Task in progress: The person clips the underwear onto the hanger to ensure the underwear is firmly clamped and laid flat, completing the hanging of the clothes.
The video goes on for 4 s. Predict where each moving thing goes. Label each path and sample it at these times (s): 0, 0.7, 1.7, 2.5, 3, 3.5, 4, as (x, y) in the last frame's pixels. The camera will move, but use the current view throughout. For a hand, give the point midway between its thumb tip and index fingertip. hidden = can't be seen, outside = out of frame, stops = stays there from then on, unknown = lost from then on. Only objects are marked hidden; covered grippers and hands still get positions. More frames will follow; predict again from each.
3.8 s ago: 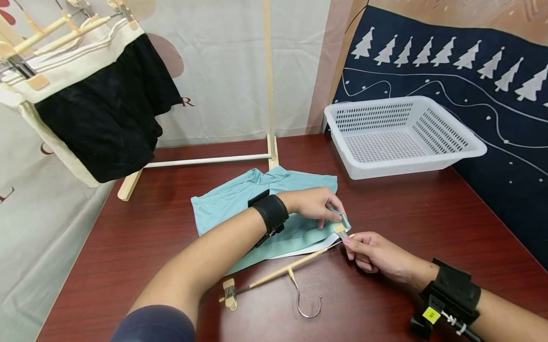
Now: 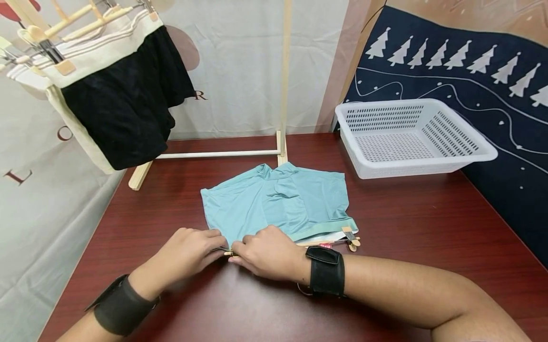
teal boxer briefs: (277, 206) (277, 205) (277, 208) (258, 195) (227, 173) (184, 179) hidden
wooden clip hanger: (304, 244) (299, 270) (298, 252) (263, 210) (213, 146) (188, 107) hidden
left hand: (223, 255) (224, 261) (251, 261) (211, 225) (167, 172) (127, 135) unknown
right hand: (238, 259) (242, 251) (280, 79) (282, 86) stops

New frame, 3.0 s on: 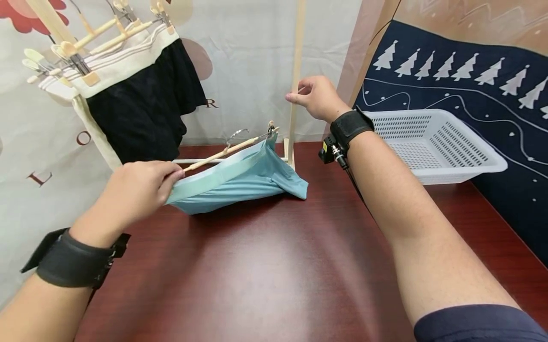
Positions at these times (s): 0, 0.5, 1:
teal boxer briefs: (240, 180) (200, 185) hidden
wooden clip hanger: (224, 153) (203, 115) hidden
left hand: (181, 177) (146, 141) unknown

